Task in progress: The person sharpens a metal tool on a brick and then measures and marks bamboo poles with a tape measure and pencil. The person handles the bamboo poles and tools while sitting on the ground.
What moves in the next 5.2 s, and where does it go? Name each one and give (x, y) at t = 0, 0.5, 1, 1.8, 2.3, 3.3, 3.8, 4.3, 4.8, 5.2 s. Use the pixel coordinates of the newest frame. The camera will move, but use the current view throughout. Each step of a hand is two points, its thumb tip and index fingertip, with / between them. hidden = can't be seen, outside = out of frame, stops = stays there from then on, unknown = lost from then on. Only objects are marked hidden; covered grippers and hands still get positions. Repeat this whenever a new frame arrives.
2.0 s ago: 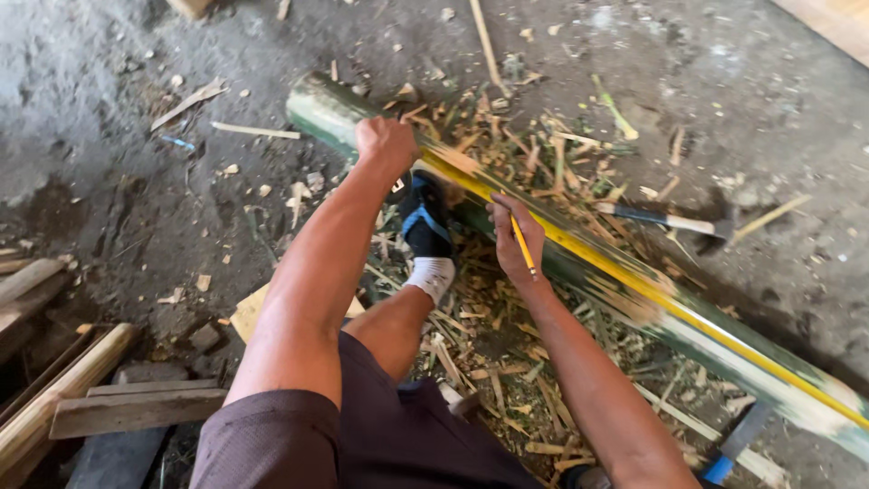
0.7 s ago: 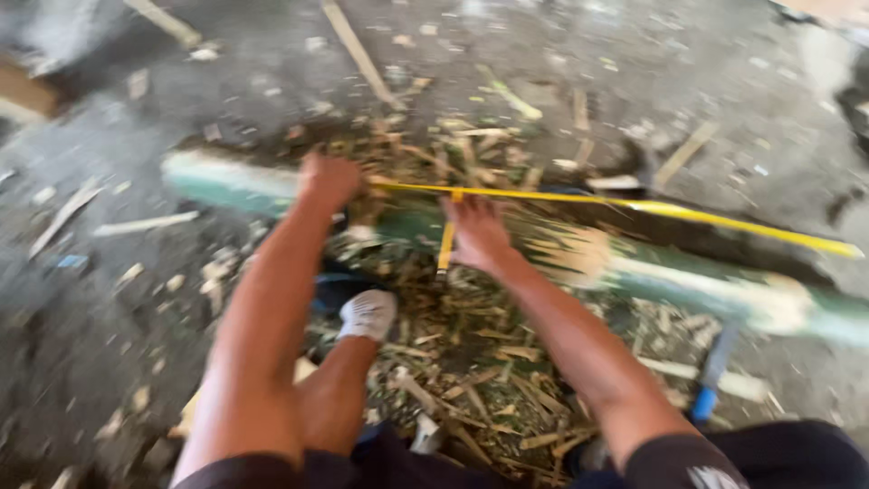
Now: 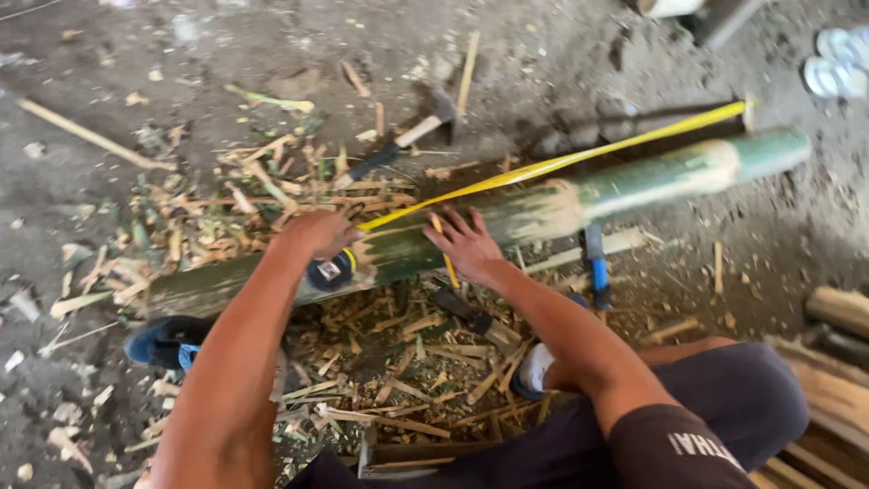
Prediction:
black and yellow tape measure: (330, 269) (344, 292) (353, 292) (290, 291) (276, 296) (236, 305) (226, 307) (229, 308) stops
yellow pencil: (445, 251) (539, 214) (560, 207) (527, 229) (431, 261) (346, 280) (291, 280) (290, 282) (371, 270) (380, 262)
left hand: (359, 236)/(335, 249) (391, 267)/(380, 288) (403, 271)/(388, 288) (340, 266)/(329, 276) (295, 258)/(272, 245) (240, 279)/(216, 270) (238, 278)/(206, 267) stops
right hand: (449, 269)/(431, 227) (534, 196)/(526, 202) (554, 199)/(563, 199) (518, 221)/(527, 219) (406, 247)/(405, 232) (316, 277)/(316, 271) (264, 280)/(271, 277) (261, 282)/(268, 281) (339, 262)/(344, 259) (346, 253)/(356, 256)

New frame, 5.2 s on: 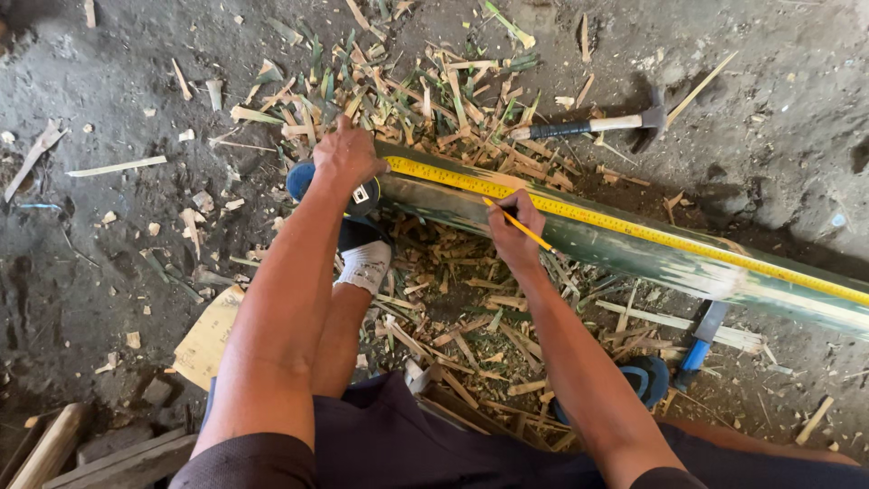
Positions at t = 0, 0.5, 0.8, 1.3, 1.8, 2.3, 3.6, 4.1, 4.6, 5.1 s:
black and yellow tape measure: (361, 196) (360, 195) (361, 194) (360, 195) (360, 193) (365, 190) (408, 202) (467, 244) (654, 275) (759, 305)
yellow pencil: (521, 227) (528, 226) (525, 224) (526, 225) (523, 225) (539, 231) (532, 214) (680, 226) (773, 254) (832, 300)
left hand: (388, 170)/(367, 148) (389, 171)/(366, 148) (388, 172)/(367, 147) (387, 170)/(367, 147) (388, 169)/(368, 147) (393, 163)/(378, 141) (447, 177)/(435, 175) (529, 241)/(505, 237) (734, 274)/(700, 260) (829, 284)/(789, 292)
right hand: (495, 202)/(503, 209) (503, 201)/(509, 206) (500, 201)/(505, 206) (497, 202)/(504, 208) (496, 203)/(503, 209) (506, 215)/(511, 219) (499, 211)/(504, 215) (687, 207)/(660, 197) (765, 234)/(729, 220) (823, 282)/(797, 267)

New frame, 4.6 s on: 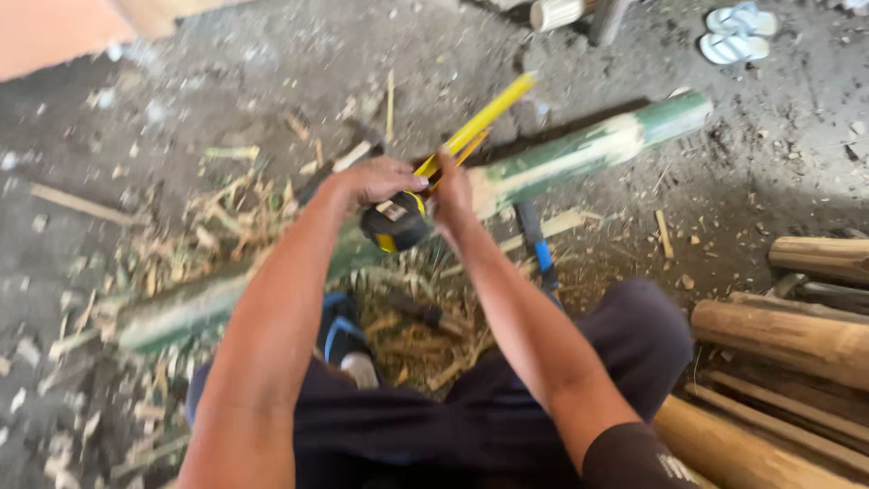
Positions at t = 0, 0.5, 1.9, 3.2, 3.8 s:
black and yellow tape measure: (396, 223) (491, 189) outside outside outside
yellow pencil: (462, 155) (535, 152) outside outside outside
left hand: (427, 184)/(420, 192) (513, 145)/(511, 167) outside outside outside
right hand: (444, 148)/(421, 157) (517, 146)/(498, 150) outside outside outside

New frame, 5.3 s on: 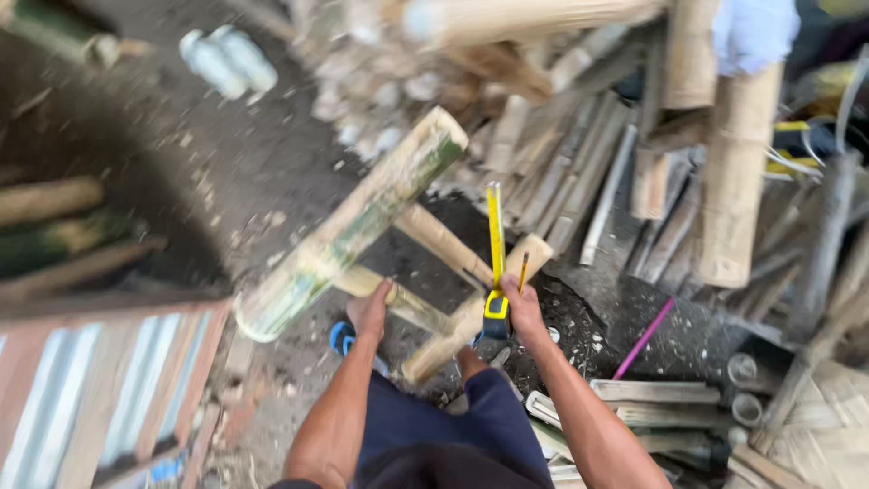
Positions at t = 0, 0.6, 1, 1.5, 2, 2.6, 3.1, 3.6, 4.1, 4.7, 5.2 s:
black and yellow tape measure: (497, 316) (226, 277) (9, 87) outside outside outside outside outside outside outside outside
yellow pencil: (523, 273) (229, 234) outside outside outside outside outside outside outside outside outside
bamboo frame with two posts and two rungs: (414, 272) (100, 246) outside outside outside outside outside outside outside outside outside
left hand: (388, 280)/(382, 283) (97, 248)/(64, 245) outside outside outside outside outside outside outside outside outside
right hand: (505, 281)/(492, 290) (198, 237)/(206, 247) outside outside outside outside outside outside outside outside outside

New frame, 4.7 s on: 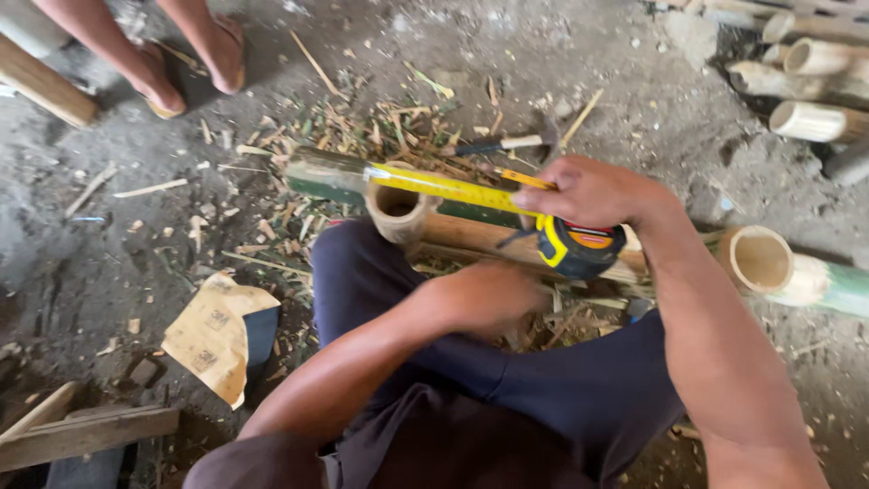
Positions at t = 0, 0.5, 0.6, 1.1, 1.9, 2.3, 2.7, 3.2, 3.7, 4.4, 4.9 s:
black and yellow tape measure: (580, 244) (572, 240) (571, 244) (775, 294) (849, 334) (861, 340) (740, 306) (652, 256) (665, 280) (716, 272) (680, 251)
yellow pencil: (525, 179) (524, 178) (520, 185) (718, 209) (819, 249) (824, 254) (728, 216) (649, 183) (672, 217) (748, 209) (658, 184)
bamboo frame with two posts and two rungs: (550, 251) (550, 251) (550, 251) (550, 251) (550, 251) (550, 251) (550, 251) (538, 236) (521, 215) (523, 178) (530, 165)
left hand: (524, 314)/(534, 307) (386, 177)/(379, 170) (388, 178)/(377, 168) (640, 236)/(635, 209) (724, 246)/(733, 223) (726, 255)/(725, 229) (642, 317)/(685, 303) (539, 246)/(578, 229) (528, 194)/(559, 170) (561, 206)/(592, 182) (560, 169)/(572, 147)
right hand: (514, 202)/(526, 225) (510, 207)/(535, 215) (514, 212)/(533, 223) (700, 241)/(736, 255) (813, 268)/(826, 277) (810, 271)/(825, 275) (710, 244)/(702, 258) (632, 196)/(632, 219) (661, 226)/(659, 240) (716, 216)/(706, 227) (637, 205)/(637, 225)

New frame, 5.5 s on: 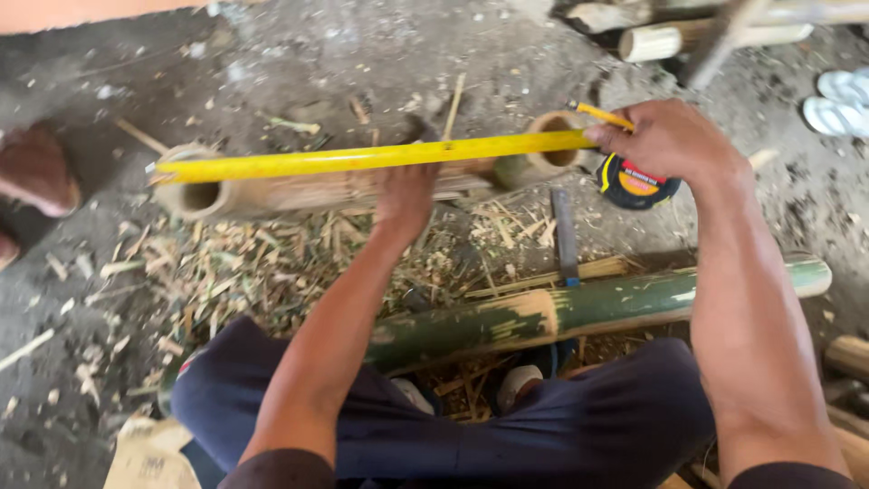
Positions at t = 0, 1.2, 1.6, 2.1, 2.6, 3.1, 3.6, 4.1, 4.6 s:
black and yellow tape measure: (637, 179) (637, 185) (631, 187) (580, 215) (415, 213) (422, 194) (415, 228) (290, 249) (522, 207)
yellow pencil: (603, 115) (617, 120) (609, 121) (558, 140) (424, 158) (419, 163) (356, 172) (185, 214) (461, 150)
bamboo frame with two posts and two rungs: (380, 183) (358, 188) (362, 192) (368, 183) (372, 183) (373, 183) (392, 188) (424, 200) (387, 202)
left hand: (422, 182)/(431, 153) (408, 193)/(423, 155) (403, 191)/(428, 154) (410, 187)/(434, 152) (384, 157)/(415, 150) (437, 185)/(439, 153) (441, 188)/(434, 163) (457, 204)/(442, 169) (429, 193)/(431, 170)
right hand: (591, 139)/(617, 142) (609, 136)/(628, 141) (602, 136)/(620, 139) (544, 161)/(551, 189) (408, 160)/(418, 179) (422, 143)/(417, 137) (353, 190)/(373, 203) (205, 222)/(258, 218) (458, 178)/(487, 183)

